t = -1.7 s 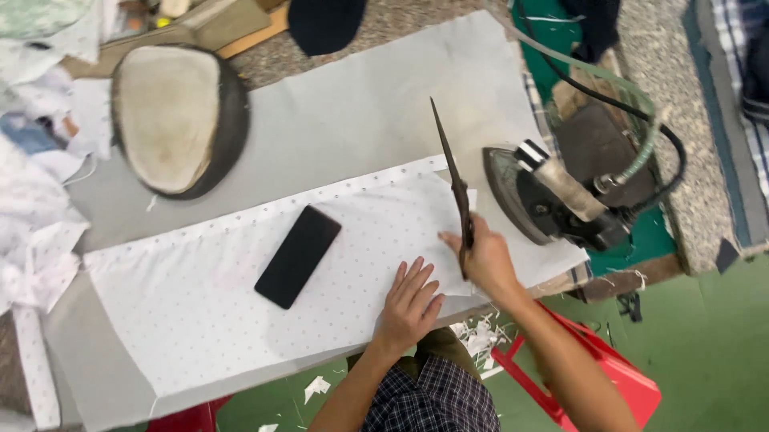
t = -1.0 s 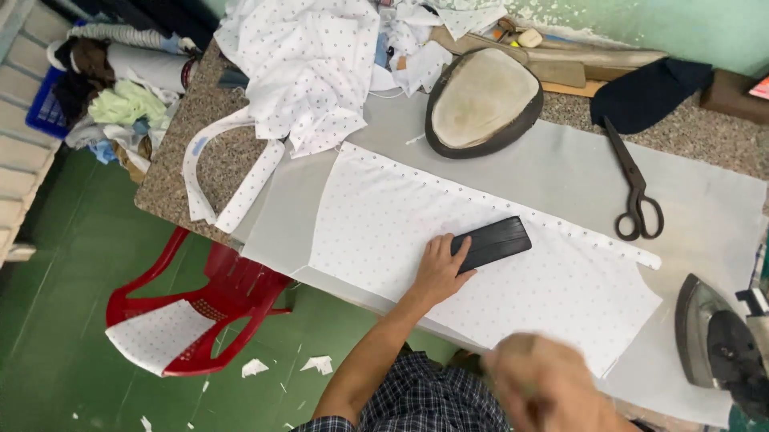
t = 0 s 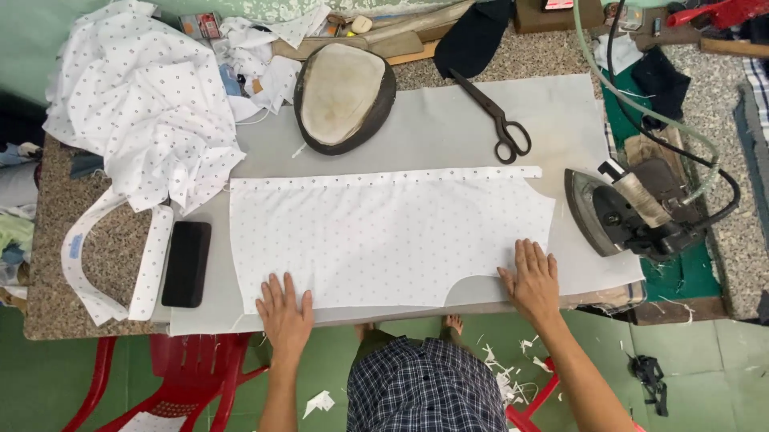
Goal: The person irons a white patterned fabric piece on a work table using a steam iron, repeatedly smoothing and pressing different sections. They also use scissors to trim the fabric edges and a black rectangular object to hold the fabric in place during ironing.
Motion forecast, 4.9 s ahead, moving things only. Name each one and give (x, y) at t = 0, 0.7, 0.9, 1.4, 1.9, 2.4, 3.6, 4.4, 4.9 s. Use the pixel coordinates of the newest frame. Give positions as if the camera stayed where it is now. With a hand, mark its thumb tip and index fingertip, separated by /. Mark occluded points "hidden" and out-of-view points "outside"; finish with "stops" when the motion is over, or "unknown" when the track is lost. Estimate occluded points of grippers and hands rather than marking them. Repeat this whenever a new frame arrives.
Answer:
black rectangular phone-like slab: (186, 264) (186, 264) (186, 264) (193, 257) (248, 260) (506, 251) (535, 250) stops
white patterned shirt front panel: (387, 240) (417, 267) (389, 278) (382, 286) (389, 278) stops
steam iron: (627, 212) (627, 212) (627, 212) (627, 212) (627, 212) (625, 210) (408, 251) (341, 238) (271, 241)
left hand: (306, 293)/(283, 275) (311, 309)/(291, 288) (281, 324)/(263, 303) (210, 279)/(170, 271) (262, 285)/(237, 267) (528, 280)/(498, 255) (303, 265)/(289, 248) (265, 260)/(252, 245) (237, 281)/(216, 272)
right hand: (497, 270)/(515, 243) (513, 297)/(524, 264) (491, 314)/(498, 282) (487, 307)/(497, 277) (550, 281)/(565, 262) (672, 233)/(663, 204) (383, 269)/(385, 243) (306, 258)/(319, 232) (237, 256)/(250, 235)

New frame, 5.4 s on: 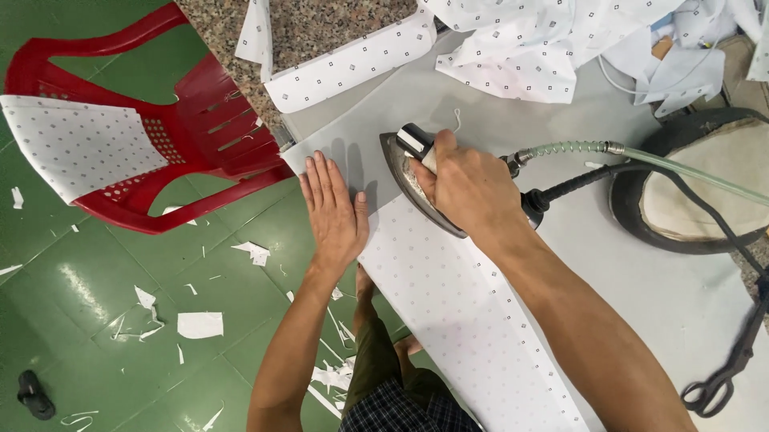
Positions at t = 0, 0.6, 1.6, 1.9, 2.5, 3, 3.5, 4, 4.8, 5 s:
black rectangular phone-like slab: outside outside outside outside outside (475, 302) (431, 176) (431, 173) (406, 186) (406, 186)
steam iron: (447, 182) (427, 165) (456, 132) (585, 265) (611, 295) (604, 265) (621, 265) (606, 265) (532, 336) (544, 361)
left hand: (362, 193)/(332, 159) (355, 195)/(317, 163) (356, 191)/(320, 161) (368, 209)/(327, 173) outside (461, 358)/(483, 335) (436, 224)/(447, 199) (435, 228)/(441, 197) (475, 349)/(471, 330) outside
right hand: (414, 166)/(448, 157) (388, 148)/(422, 135) (421, 151)/(466, 116) (563, 247)/(605, 231) (621, 307)/(638, 286) (592, 239)/(624, 239) (613, 267)/(666, 242) (603, 238)/(623, 219) (505, 325)/(524, 323) (520, 354)/(540, 350)

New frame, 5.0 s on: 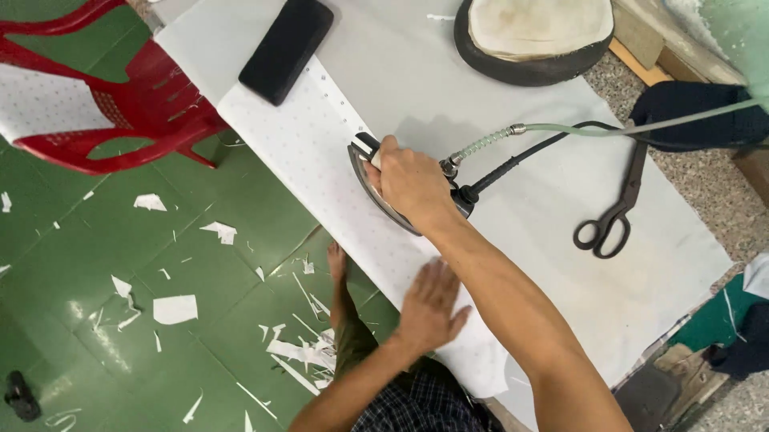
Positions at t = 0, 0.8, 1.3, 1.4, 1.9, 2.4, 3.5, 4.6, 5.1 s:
black rectangular phone-like slab: (286, 49) (286, 49) (286, 49) (286, 49) (286, 49) (286, 49) (286, 49) (419, 225) (472, 282)
steam iron: (404, 184) (471, 251) (405, 176) (403, 173) (432, 230) (485, 283) (514, 322) (522, 338) (547, 383)
left hand: (471, 306)/(462, 272) (537, 374)/(519, 328) (534, 376)/(520, 330) (534, 376)/(520, 329) (536, 380)/(517, 335) (546, 401)/(532, 354) (345, 144)/(325, 114) (407, 256)/(453, 232) (464, 305)/(506, 291)
right hand: (368, 168)/(392, 168) (441, 245)/(467, 244) (358, 163)/(390, 160) (347, 162)/(385, 156) (394, 224)/(422, 224) (465, 289)/(487, 291) (499, 327)/(515, 307) (510, 345)/(534, 340) (547, 400)/(565, 394)

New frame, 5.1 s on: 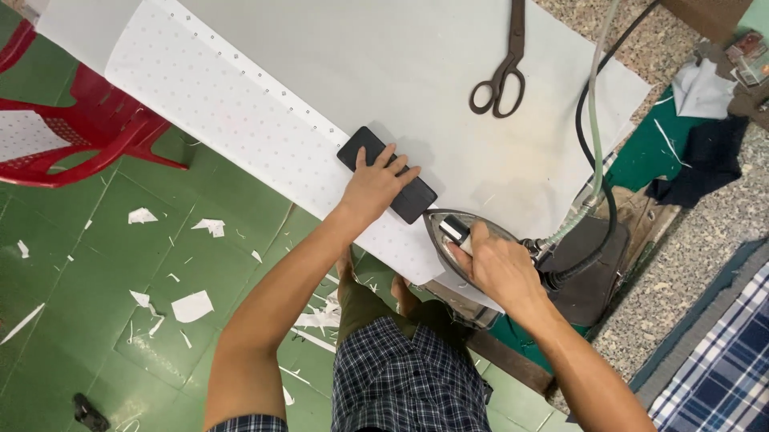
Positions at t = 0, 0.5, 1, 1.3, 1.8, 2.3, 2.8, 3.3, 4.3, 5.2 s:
black rectangular phone-like slab: (386, 175) (431, 210) (432, 212) (396, 182) (222, 32) outside outside stops
white patterned shirt front panel: (276, 138) (276, 138) (276, 138) (276, 138) (276, 138) (276, 138) (274, 141) (282, 152) outside (313, 82)
steam iron: (484, 254) (584, 280) (590, 276) stops
left hand: (379, 196)/(416, 172) (421, 234)/(458, 202) (421, 238)/(457, 201) (372, 205)/(421, 175) (213, 58)/(243, 20) (223, 11)/outside outside (178, 33)/(175, 28) outside (141, 68)/(132, 34)
right hand: (453, 252)/(476, 244) (586, 259)/(618, 264) (565, 290)/(614, 270) (470, 143)/(487, 119) (474, 135)/(497, 115) (417, 172)/(432, 159) (415, 225)/(422, 216) (405, 199)/(417, 181) (518, 161)/(522, 143) (386, 231)/(408, 225)

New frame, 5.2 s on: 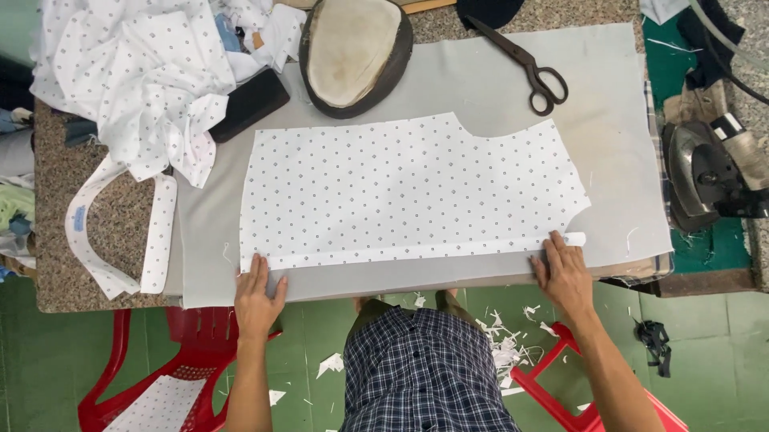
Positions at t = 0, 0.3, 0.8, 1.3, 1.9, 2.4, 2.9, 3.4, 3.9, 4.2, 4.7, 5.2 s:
black rectangular phone-like slab: (249, 104) (249, 104) (249, 104) (249, 104) (261, 99) (289, 108) (527, 224) (529, 202) (359, 239) (285, 255) (296, 255) (381, 251)
steam iron: (715, 172) (715, 172) (715, 172) (715, 172) (715, 172) (715, 172) (715, 172) (715, 174) (594, 179) (409, 230) (395, 241) (490, 233)
left hand: (284, 277)/(263, 258) (309, 264)/(287, 245) (410, 224)/(397, 200) (446, 98)/(440, 81) (259, 129)/(245, 93) (292, 140)/(272, 109) (516, 243)/(531, 215) (527, 223)/(540, 192) (363, 259)/(370, 221) (293, 275)/(300, 236) (303, 274)/(314, 237) (379, 264)/(394, 229)
right hand: (534, 257)/(546, 240) (545, 241)/(562, 224) (553, 210)/(556, 196) (501, 182)/(507, 164) (471, 189)/(472, 172) (585, 213)/(595, 196) (720, 212)/outside (716, 154)/(733, 138) (576, 185)/(576, 152) (383, 253)/(384, 226) (371, 270)/(377, 246) (466, 258)/(479, 237)

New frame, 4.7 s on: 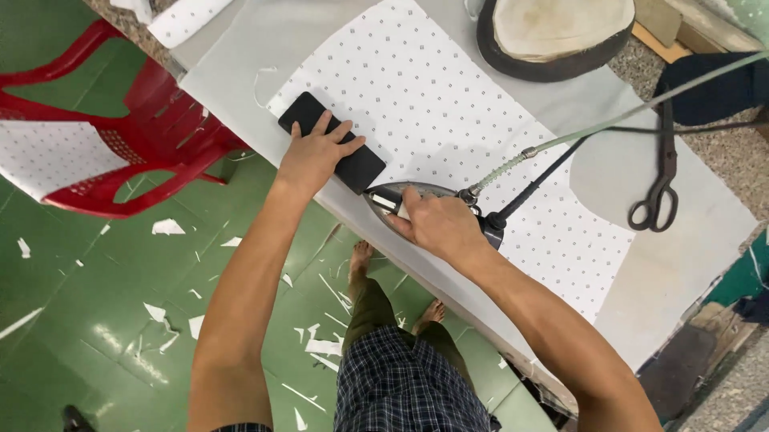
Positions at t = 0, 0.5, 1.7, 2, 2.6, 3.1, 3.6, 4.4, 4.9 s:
black rectangular phone-like slab: (332, 143) (406, 211) (427, 227) (425, 225) (429, 227) (508, 287) (551, 334) (553, 336) (558, 333)
steam iron: (433, 216) (511, 284) (568, 334) (571, 341) (578, 362) (597, 394) outside (708, 401) (696, 391)
left hand: (320, 164)/(360, 142) (393, 220)/(432, 203) (409, 251)/(445, 222) (409, 244)/(448, 216) (412, 248)/(451, 220) (491, 306)/(524, 283) (535, 349)/(566, 332) (540, 355)/(567, 333) (545, 352)/(574, 331)
right hand: (393, 221)/(414, 205) (475, 286)/(502, 279) (540, 341)/(555, 321) (538, 335)/(568, 335) (553, 354)/(580, 355) (579, 387)/(597, 384) (632, 426)/(649, 422) (695, 419)/(744, 418) (716, 379)/(726, 386)

